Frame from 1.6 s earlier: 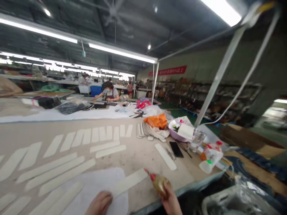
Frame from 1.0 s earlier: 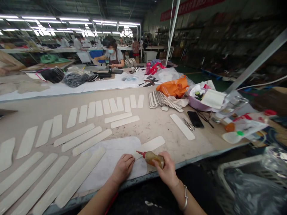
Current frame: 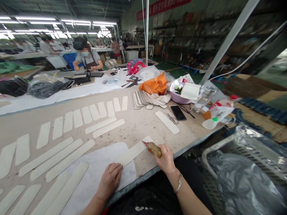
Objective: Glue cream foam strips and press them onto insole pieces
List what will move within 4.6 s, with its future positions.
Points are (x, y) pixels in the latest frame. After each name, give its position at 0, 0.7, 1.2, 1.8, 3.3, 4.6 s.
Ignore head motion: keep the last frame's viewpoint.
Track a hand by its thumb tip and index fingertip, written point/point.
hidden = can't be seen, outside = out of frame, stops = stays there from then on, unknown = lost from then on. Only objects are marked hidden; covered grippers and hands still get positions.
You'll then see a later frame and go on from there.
glue bottle with red nozzle: (153, 149) (139, 163) (137, 169) (155, 155) (161, 148) (162, 152)
right hand: (155, 151)/(156, 148) (142, 164)/(143, 161) (140, 172)/(139, 169) (158, 158)/(158, 154) (164, 150)/(164, 148) (163, 153)/(165, 150)

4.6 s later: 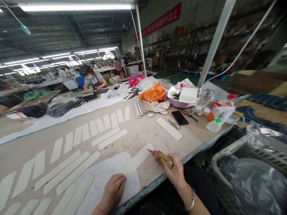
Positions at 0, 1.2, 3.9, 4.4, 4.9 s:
glue bottle with red nozzle: (163, 159) (173, 155) hidden hidden (170, 161)
cream foam strip: (137, 160) (119, 142) stops
cream foam strip: (169, 128) (169, 128) (171, 129) (154, 134) (137, 161)
left hand: (124, 179)/(127, 178) (104, 155)/(106, 156) (166, 131)/(161, 126) (151, 143)/(150, 144) (130, 172)/(130, 165)
right hand: (164, 161)/(166, 157) (174, 154)/(178, 152) unknown

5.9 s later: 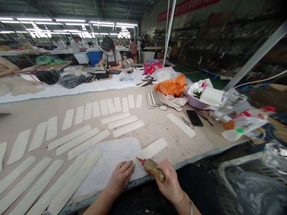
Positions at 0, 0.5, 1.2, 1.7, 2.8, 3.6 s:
glue bottle with red nozzle: (152, 168) (156, 165) (172, 156) (154, 171) (161, 169) (178, 151)
right hand: (156, 172)/(157, 172) (160, 170)/(158, 170) (174, 159)/(176, 157) (158, 174)/(157, 174) (165, 174)/(163, 173) (181, 155)/(181, 151)

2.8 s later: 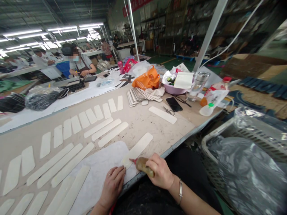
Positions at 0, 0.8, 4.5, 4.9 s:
glue bottle with red nozzle: (144, 165) (159, 142) (183, 145) (184, 142)
left hand: (122, 176)/(126, 170) (122, 176)/(126, 170) (135, 127)/(135, 128) (155, 112)/(155, 112)
right hand: (149, 168)/(147, 168) (162, 145)/(162, 142) (185, 145)/(183, 141) (190, 143)/(186, 139)

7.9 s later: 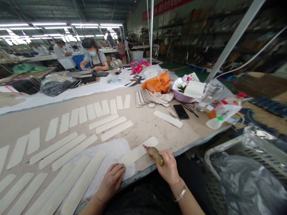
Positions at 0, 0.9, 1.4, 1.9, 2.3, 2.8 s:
glue bottle with red nozzle: (155, 155) (141, 168) (156, 164) (155, 163) (160, 158) (151, 161)
right hand: (158, 158)/(157, 155) (144, 171)/(144, 168) (159, 166)/(158, 164) (159, 166)/(157, 164) (164, 163)/(161, 160) (156, 166)/(152, 166)

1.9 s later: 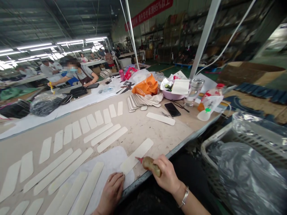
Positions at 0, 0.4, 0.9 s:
glue bottle with red nozzle: (151, 165) (156, 160) (147, 165)
right hand: (155, 168)/(153, 166) (160, 163)/(157, 161) (153, 168)/(149, 170)

